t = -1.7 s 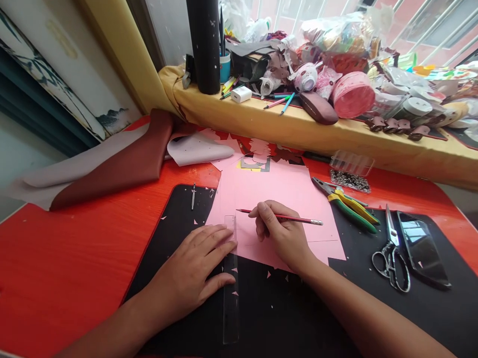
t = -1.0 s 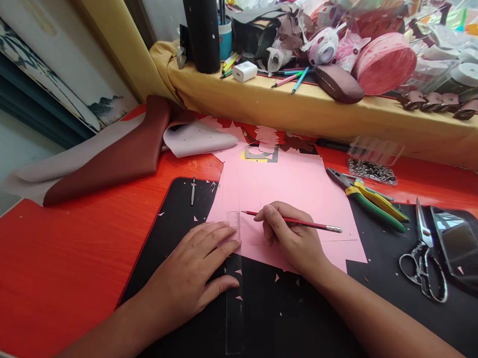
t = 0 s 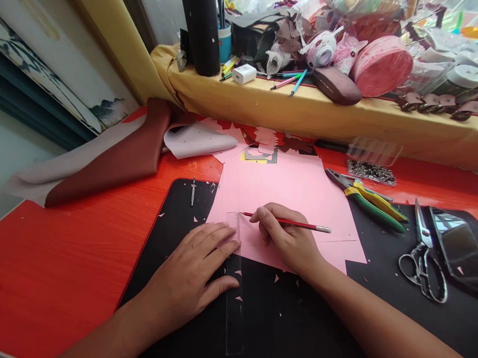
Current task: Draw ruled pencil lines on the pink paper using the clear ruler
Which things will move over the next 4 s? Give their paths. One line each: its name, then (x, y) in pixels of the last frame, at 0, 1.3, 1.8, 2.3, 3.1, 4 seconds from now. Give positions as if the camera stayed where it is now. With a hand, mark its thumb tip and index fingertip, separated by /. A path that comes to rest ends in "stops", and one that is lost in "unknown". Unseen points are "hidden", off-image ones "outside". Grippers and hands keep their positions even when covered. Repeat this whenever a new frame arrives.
red pencil with eraser: (286, 222) (286, 221) (311, 218) (341, 222) (324, 206) (327, 207)
clear plastic ruler: (235, 278) (234, 278) (257, 270) (264, 240) (273, 219) (277, 218)
left hand: (234, 274)/(240, 245) (235, 274)/(240, 244) (254, 276)/(249, 243) (255, 261)/(245, 233) (260, 255)/(251, 226) (261, 255)/(253, 226)
right hand: (257, 206)/(252, 226) (259, 204)/(254, 225) (285, 195)/(269, 216) (313, 200)/(296, 220) (296, 189)/(286, 207) (294, 191)/(285, 208)

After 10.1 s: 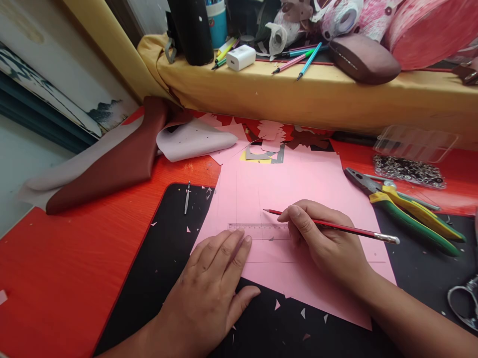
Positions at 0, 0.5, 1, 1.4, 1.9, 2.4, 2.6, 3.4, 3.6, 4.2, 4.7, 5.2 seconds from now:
red pencil with eraser: (329, 225) (331, 223) (331, 222) (331, 221) (332, 219) (331, 220) (331, 217) (278, 207) (269, 207) stops
right hand: (288, 205)/(281, 227) (289, 202)/(282, 225) (289, 201)/(282, 224) (289, 202)/(283, 224) (290, 198)/(283, 222) (291, 200)/(283, 223) (293, 198)/(285, 221) (243, 189)/(248, 225) (235, 192)/(242, 225) stops

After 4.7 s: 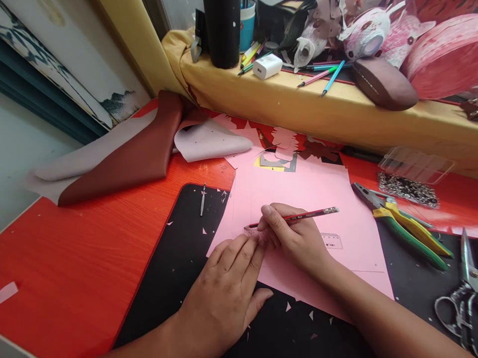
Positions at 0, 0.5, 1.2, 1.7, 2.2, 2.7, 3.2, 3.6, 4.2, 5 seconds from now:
red pencil with eraser: (292, 218) (292, 218) (292, 218) (292, 219) (293, 218) (292, 220) (326, 227) (343, 229) stops
right hand: (260, 203)/(260, 232) (262, 204)/(261, 233) (261, 204)/(261, 232) (261, 205)/(260, 233) (262, 204)/(262, 232) (261, 206)/(260, 234) (294, 210)/(289, 237) (312, 211)/(305, 238) stops

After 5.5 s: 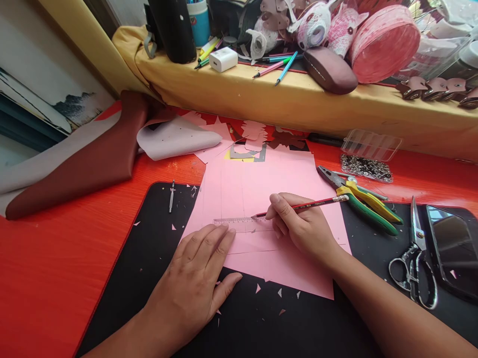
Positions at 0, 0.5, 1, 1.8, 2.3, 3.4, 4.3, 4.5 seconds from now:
red pencil with eraser: (300, 207) (301, 207) (305, 206) (312, 213) (316, 209) (306, 210) stops
clear plastic ruler: (257, 226) (257, 226) (257, 225) (268, 267) (273, 269) (269, 263) (254, 251) (253, 252)
left hand: (234, 265)/(234, 232) (234, 265)/(235, 233) (234, 265)/(235, 233) (232, 278)/(245, 266) (251, 257)/(256, 247) (263, 301)/(274, 282) (264, 296)/(273, 274) (262, 292)/(269, 268)
right hand: (270, 193)/(269, 220) (271, 193)/(269, 220) (277, 190)/(273, 217) (286, 195)/(276, 217) (294, 191)/(278, 213) (281, 193)/(270, 215) stops

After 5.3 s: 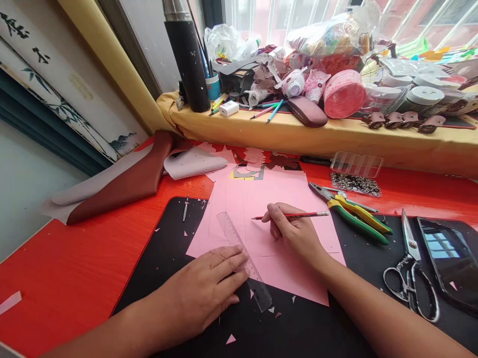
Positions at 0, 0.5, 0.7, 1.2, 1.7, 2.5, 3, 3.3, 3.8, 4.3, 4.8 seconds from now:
clear plastic ruler: (243, 259) (240, 272) stops
left hand: (237, 292)/(250, 275) (232, 271)/(240, 251) (232, 273)/(241, 251) (231, 275)/(242, 250) stops

